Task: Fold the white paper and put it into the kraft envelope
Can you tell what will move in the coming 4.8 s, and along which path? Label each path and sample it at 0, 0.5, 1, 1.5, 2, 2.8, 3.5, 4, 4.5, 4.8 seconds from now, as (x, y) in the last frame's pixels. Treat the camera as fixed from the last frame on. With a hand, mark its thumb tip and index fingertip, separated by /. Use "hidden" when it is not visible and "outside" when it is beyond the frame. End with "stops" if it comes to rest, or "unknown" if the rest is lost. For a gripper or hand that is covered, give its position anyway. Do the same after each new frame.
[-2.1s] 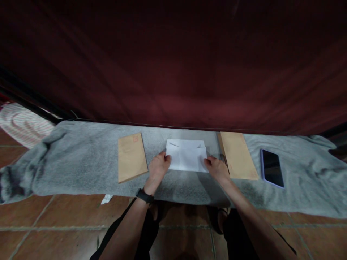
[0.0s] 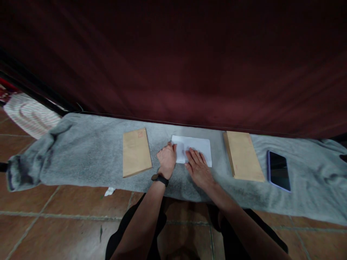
left hand: (174, 145)/(170, 148) (175, 145)/(172, 143) (193, 160)/(188, 148) (183, 158)/(178, 147) (178, 155)/(173, 145) (185, 156)/(182, 146) (179, 154)/(173, 143) (191, 156)/(193, 145) (187, 151)/(187, 140) (184, 149)/(181, 139)
right hand: (187, 164)/(186, 152) (185, 167)/(186, 155) (192, 166)/(189, 155) (197, 165)/(201, 153) (204, 163)/(209, 152) (194, 159)/(196, 148) (204, 156)/(208, 147) (193, 153)/(192, 144) (194, 152)/(195, 143) (199, 151)/(202, 142)

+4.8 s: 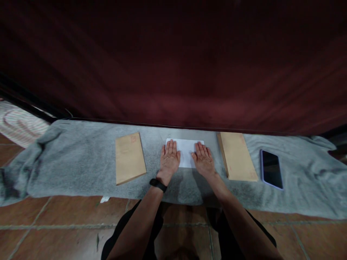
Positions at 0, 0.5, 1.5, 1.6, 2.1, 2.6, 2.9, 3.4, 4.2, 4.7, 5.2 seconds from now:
left hand: (179, 153)/(176, 142) (178, 153)/(173, 144) (186, 151)/(186, 144) (187, 151)/(185, 143) (181, 149)/(178, 141) (177, 149)/(173, 141) (179, 154)/(175, 143) (182, 165)/(180, 153) (182, 175)/(184, 161) (179, 173)/(174, 160) (186, 168)/(186, 157)
right hand: (193, 154)/(196, 145) (199, 155)/(203, 145) (188, 155)/(185, 146) (188, 155)/(185, 145) (190, 151)/(192, 142) (197, 152)/(200, 143) (196, 155)/(199, 145) (191, 167)/(194, 155) (188, 177)/(189, 162) (193, 176)/(197, 161) (191, 172)/(190, 160)

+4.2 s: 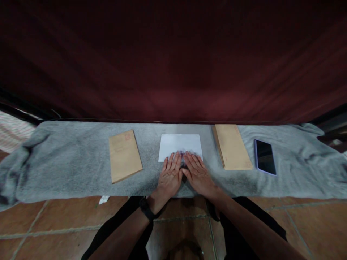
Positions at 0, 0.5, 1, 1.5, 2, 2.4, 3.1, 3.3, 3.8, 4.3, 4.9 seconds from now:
white sheet of paper: (181, 148) (180, 147) (181, 148) (181, 148) (181, 147) (181, 147) (191, 126) (185, 136) (181, 157) stops
left hand: (179, 169)/(180, 155) (175, 167)/(170, 155) (183, 162)/(182, 151) (179, 155)/(176, 144) (178, 151)/(175, 142) (171, 150)/(165, 141) (165, 142)/(160, 135) (156, 138)/(153, 131) (185, 154)/(189, 148) (184, 154)/(185, 144) (175, 148)/(172, 139)
right hand: (185, 170)/(185, 156) (189, 169)/(193, 154) (188, 166)/(186, 154) (189, 158)/(189, 148) (191, 148)/(192, 140) (198, 146)/(201, 141) (210, 133)/(208, 131) (195, 150)/(189, 148) (185, 176)/(181, 173) (185, 153)/(185, 144) (188, 149)/(190, 140)

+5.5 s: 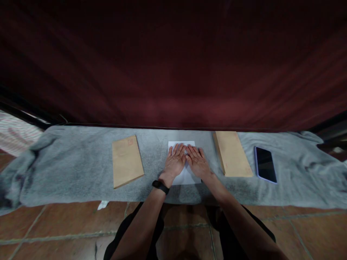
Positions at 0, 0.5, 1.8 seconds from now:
left hand: (184, 156)/(185, 147) (180, 151)/(178, 143) (179, 188)/(175, 172)
right hand: (187, 157)/(186, 148) (189, 154)/(191, 145) (195, 180)/(196, 167)

